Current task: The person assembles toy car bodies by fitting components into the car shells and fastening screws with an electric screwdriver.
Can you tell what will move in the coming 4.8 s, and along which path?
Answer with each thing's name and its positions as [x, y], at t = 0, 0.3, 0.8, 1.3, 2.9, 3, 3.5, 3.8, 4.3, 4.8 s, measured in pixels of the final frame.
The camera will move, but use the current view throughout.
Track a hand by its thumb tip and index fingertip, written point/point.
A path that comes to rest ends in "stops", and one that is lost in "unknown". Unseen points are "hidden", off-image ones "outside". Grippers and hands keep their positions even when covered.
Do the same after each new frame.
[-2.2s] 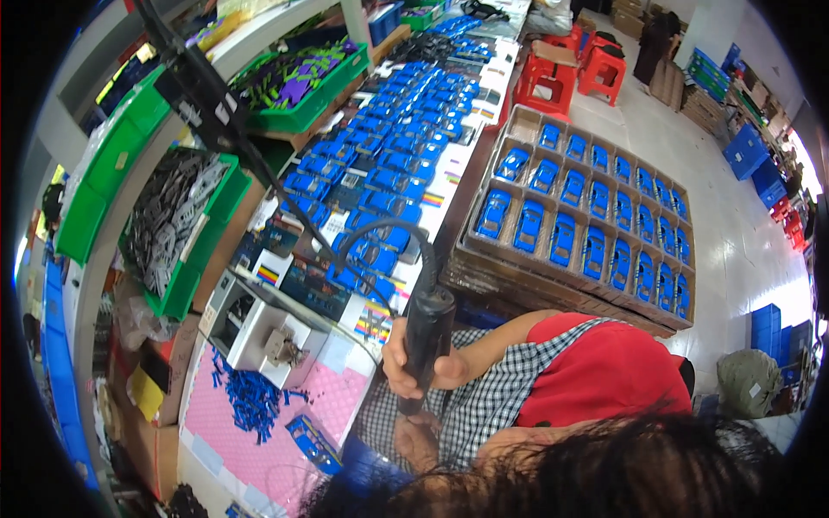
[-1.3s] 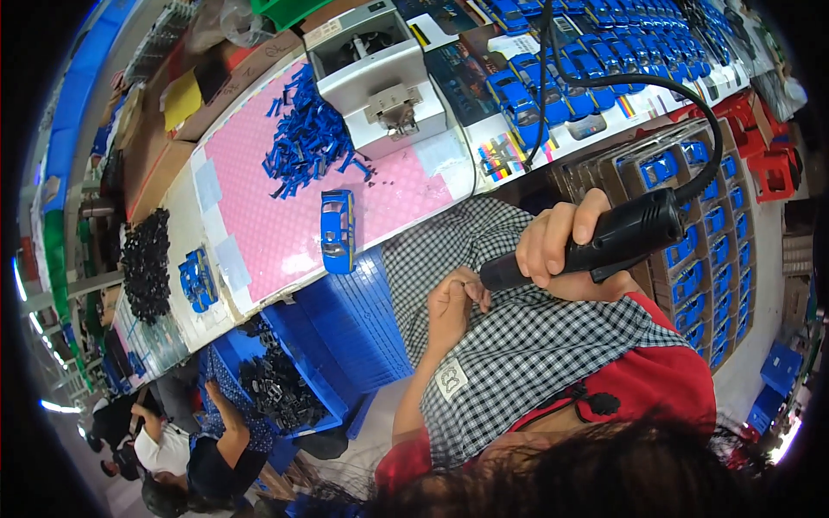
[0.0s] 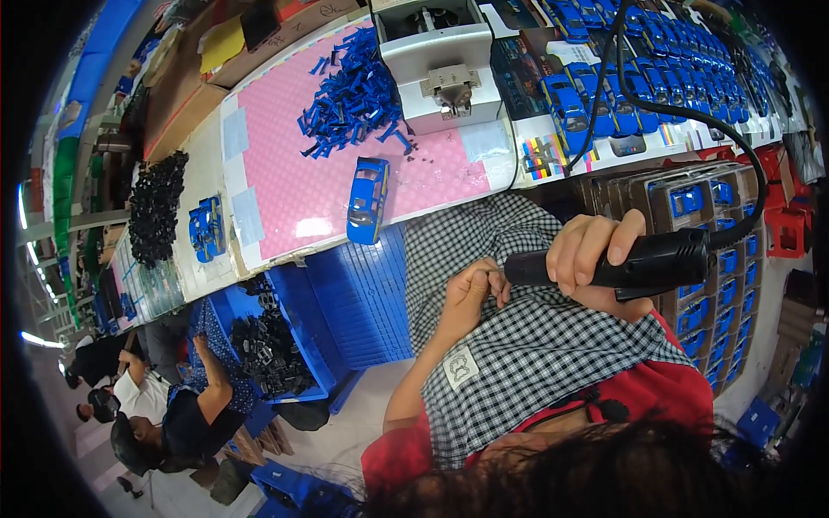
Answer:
black electric screwdriver: [613, 263] [616, 265] [615, 270] [613, 275] [628, 209] [641, 220] [574, 209] [520, 184] [490, 181] [488, 174]
blue toy car shell: [368, 199] [368, 199] [368, 199] [368, 199] [365, 203] [391, 179] [468, 245] stops
left hand: [481, 270]/[498, 288] [484, 275]/[499, 290] [483, 275]/[501, 284] [482, 277]/[496, 288] [387, 181]/[368, 156] [404, 183]/[379, 159] [442, 220]/[468, 212] stops

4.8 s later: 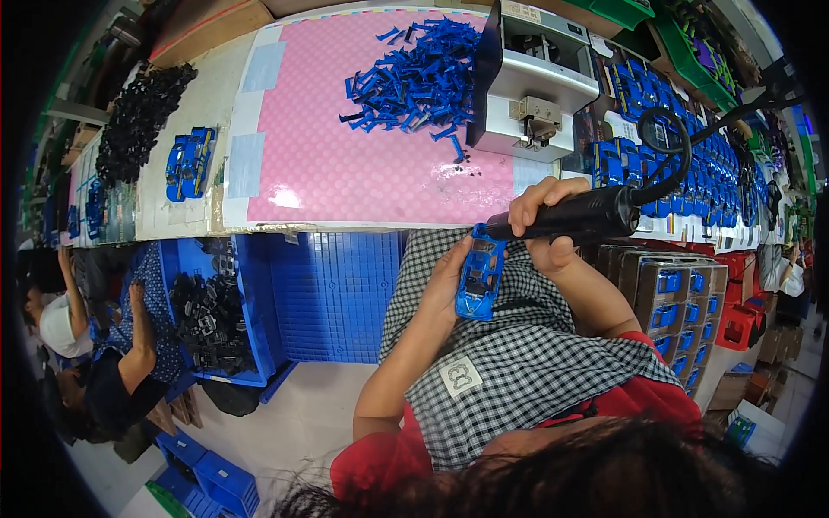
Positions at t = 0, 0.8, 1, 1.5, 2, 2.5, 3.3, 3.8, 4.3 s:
black electric screwdriver: [566, 216] [582, 233] [608, 199] [599, 193] [637, 282] [628, 292] [624, 279] [639, 288] [622, 282]
blue toy car shell: [481, 272] [476, 285] [432, 250] [392, 194] [394, 197] [394, 197] [399, 187] [446, 250] [480, 291]
left hand: [468, 235]/[486, 236] [469, 253]/[473, 241] [445, 250]/[433, 226] [443, 211]/[443, 190] [480, 253]/[492, 253] [482, 262]/[495, 266] [438, 225]/[425, 183] [427, 227]/[428, 203] [456, 264]/[477, 255]
right hand: [558, 250]/[552, 196] [595, 292]/[570, 217] [630, 253]/[606, 175] [613, 239]/[592, 169] [664, 348]/[649, 270] [655, 356]/[644, 282] [643, 343]/[625, 266] [664, 358]/[657, 279] [643, 355]/[631, 270]

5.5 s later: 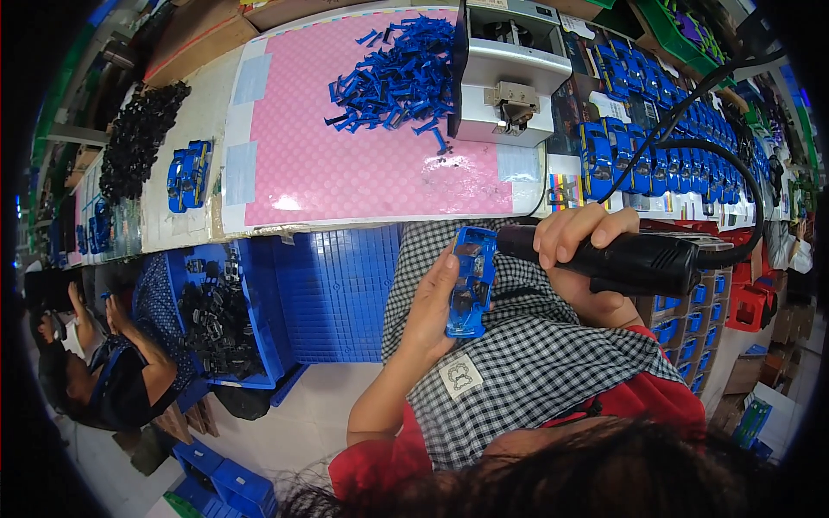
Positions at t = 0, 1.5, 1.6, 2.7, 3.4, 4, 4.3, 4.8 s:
black electric screwdriver: [598, 255] [598, 214] [598, 215] [665, 254] [586, 229] [584, 222] [592, 229] [594, 228]
blue toy car shell: [470, 282] [221, 172] [209, 176] [187, 165] stops
blue toy car shell: [596, 161] [596, 161] [596, 161] [599, 167] [399, 168] stops
small blue plastic spoiler: hidden hidden hidden hidden hidden [325, 116] [319, 102] [347, 121]
left hand: [449, 257]/[466, 241] [242, 174]/[227, 152] [233, 173]/[219, 152] [576, 216]/[598, 146] [367, 177]/[355, 122] [320, 130]/[319, 119] [307, 130]/[306, 119] [337, 129]/[338, 120]
right hand: [614, 316]/[596, 235] [598, 243]/[593, 192] [596, 243]/[592, 193] [679, 279]/[672, 241] [554, 259]/[573, 209] [565, 262]/[578, 207] [567, 269]/[584, 215] [573, 268]/[589, 215]

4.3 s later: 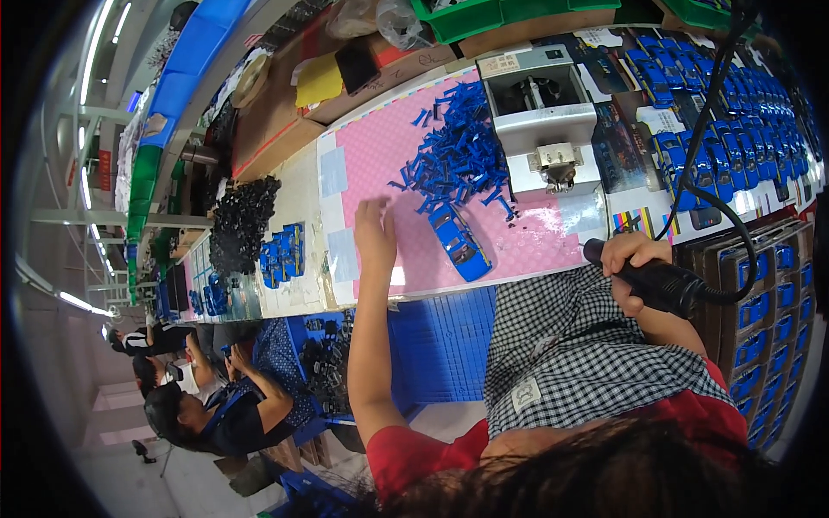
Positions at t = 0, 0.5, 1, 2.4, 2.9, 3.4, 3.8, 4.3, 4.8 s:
black electric screwdriver: [644, 273] [646, 272] [647, 279] [648, 283] [627, 246] [579, 222] [629, 270] [658, 318] [660, 329]
small blue plastic spoiler: [396, 185] [424, 199] [437, 207] [433, 208] [458, 223] hidden hidden hidden hidden
left hand: [393, 212]/[389, 203] [418, 208]/[417, 199] [432, 215]/[430, 206] [429, 213]/[431, 209] [449, 225]/[450, 220] [458, 244]/[455, 233] [535, 289]/[528, 266] [547, 305]/[550, 295] [544, 305]/[542, 296]
right hand: [622, 317]/[636, 259] [627, 315]/[640, 259] [622, 318]/[636, 263] [619, 321]/[638, 266] [595, 290]/[600, 233] [569, 260]/[566, 205] [659, 324]/[632, 249] [693, 379]/[673, 304] [692, 389]/[676, 317]

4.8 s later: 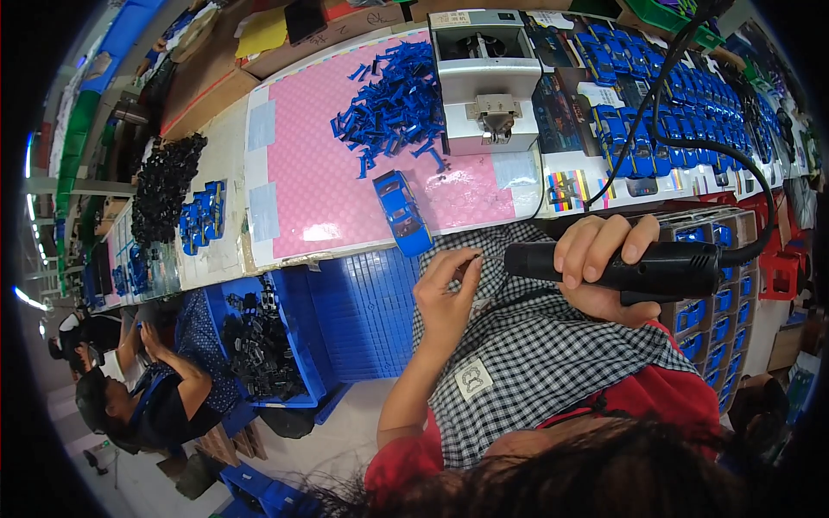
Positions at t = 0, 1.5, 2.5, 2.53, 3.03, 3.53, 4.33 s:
black electric screwdriver: [615, 265] [600, 294] [625, 249] [626, 249] [612, 234] [534, 204] [518, 196]
blue toy car shell: [403, 214] [403, 214] [399, 209] [400, 210] [478, 264] stops
left hand: [477, 261]/[474, 251] [470, 270]/[475, 263] [410, 213]/[388, 185] [412, 216]/[390, 190] [460, 239]/[482, 235] stops
right hand: [658, 328]/[632, 252] [616, 361]/[599, 298] [625, 313]/[617, 241] [627, 314]/[619, 242] [628, 306]/[615, 223] [547, 254]/[524, 191] [527, 237]/[509, 179]

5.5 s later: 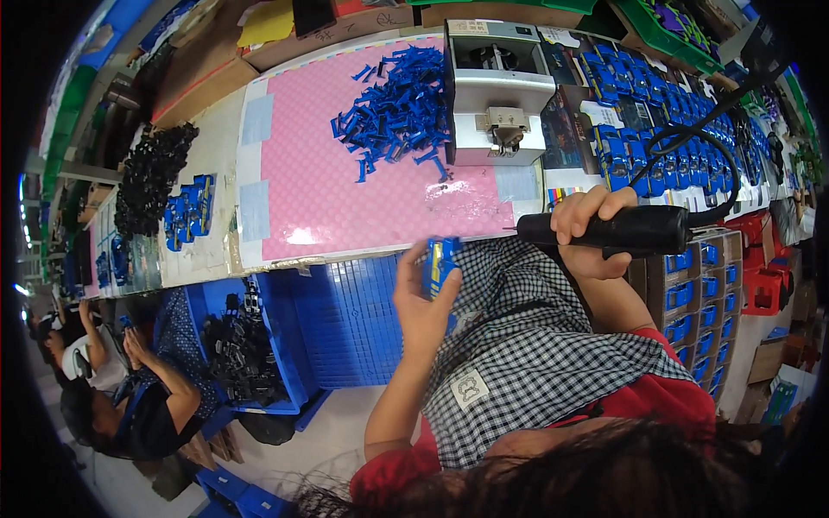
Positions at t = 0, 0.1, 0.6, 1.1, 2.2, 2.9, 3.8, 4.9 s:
black electric screwdriver: [606, 229] [598, 224] [528, 173] [578, 202] [645, 253] [640, 266] [632, 265] [600, 242]
blue toy car shell: [440, 269] [414, 247] [396, 212] [391, 227] [391, 227] [391, 227] [391, 227] [395, 218]
left hand: [452, 269]/[434, 243] [430, 250]/[407, 221] [428, 225]/[416, 201] [464, 221]/[462, 203] [476, 243]/[491, 259] [484, 252]/[497, 269] [481, 256]/[494, 261] [425, 221]/[398, 189]
right hand: [630, 275]/[602, 209] [615, 264]/[589, 204] [519, 199]/[515, 156] [605, 240]/[575, 182] [667, 310]/[644, 240] [661, 325]/[638, 253] [657, 319]/[630, 250] [619, 306]/[600, 228]

